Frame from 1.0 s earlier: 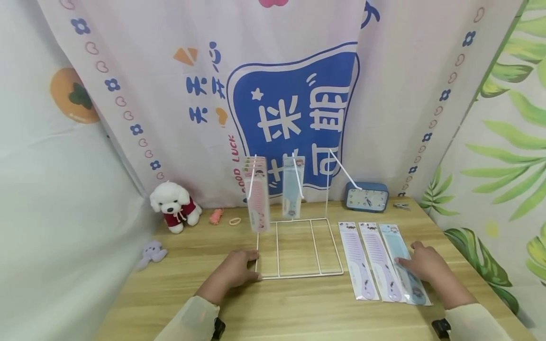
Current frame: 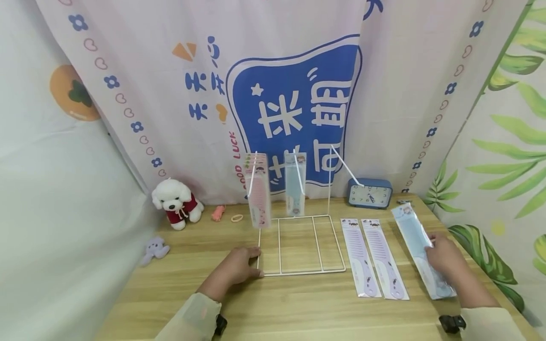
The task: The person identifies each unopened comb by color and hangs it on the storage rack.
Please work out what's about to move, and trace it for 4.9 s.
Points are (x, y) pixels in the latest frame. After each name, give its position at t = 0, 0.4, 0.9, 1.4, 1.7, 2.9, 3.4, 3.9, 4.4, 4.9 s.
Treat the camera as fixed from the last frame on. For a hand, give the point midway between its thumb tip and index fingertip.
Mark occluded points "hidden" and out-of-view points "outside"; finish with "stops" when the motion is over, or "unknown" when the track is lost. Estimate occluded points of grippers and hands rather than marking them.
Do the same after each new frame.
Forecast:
blue comb in packaging: (421, 249) (405, 221) (342, 232) (305, 233) (305, 233) (300, 201) (298, 191) stops
right hand: (421, 240) (403, 228) (344, 239) (309, 239) (309, 238) (300, 202) (299, 196) (302, 195) (347, 227) (379, 254)

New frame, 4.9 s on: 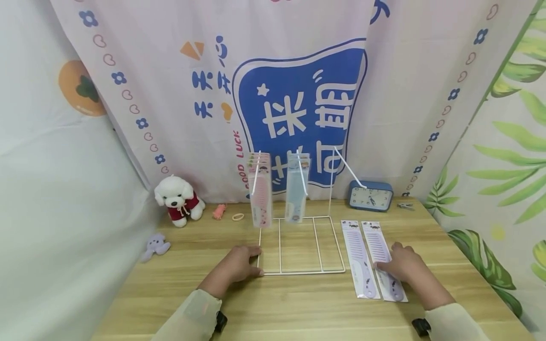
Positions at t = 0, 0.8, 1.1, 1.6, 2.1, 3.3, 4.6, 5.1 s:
purple comb in packaging: (383, 260) (398, 257) (397, 241) (399, 218) (370, 222) (345, 196) (332, 183) (333, 182)
right hand: (379, 256) (397, 253) (397, 243) (387, 229) (359, 234) (342, 207) (334, 193) (348, 231)

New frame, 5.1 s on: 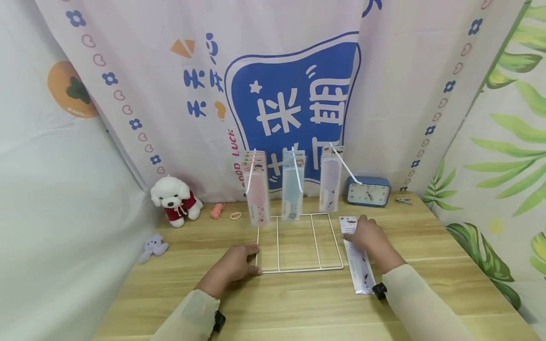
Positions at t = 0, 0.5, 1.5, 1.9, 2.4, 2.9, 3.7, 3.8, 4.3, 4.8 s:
purple comb in packaging: (357, 255) (366, 257) (389, 236) (391, 216) (363, 224) (355, 225) (348, 216) (345, 211) (337, 193) (333, 187)
right hand: (346, 227) (357, 246) (384, 226) (389, 216) (363, 224) (355, 224) (346, 212) (343, 208) (335, 191) (332, 189)

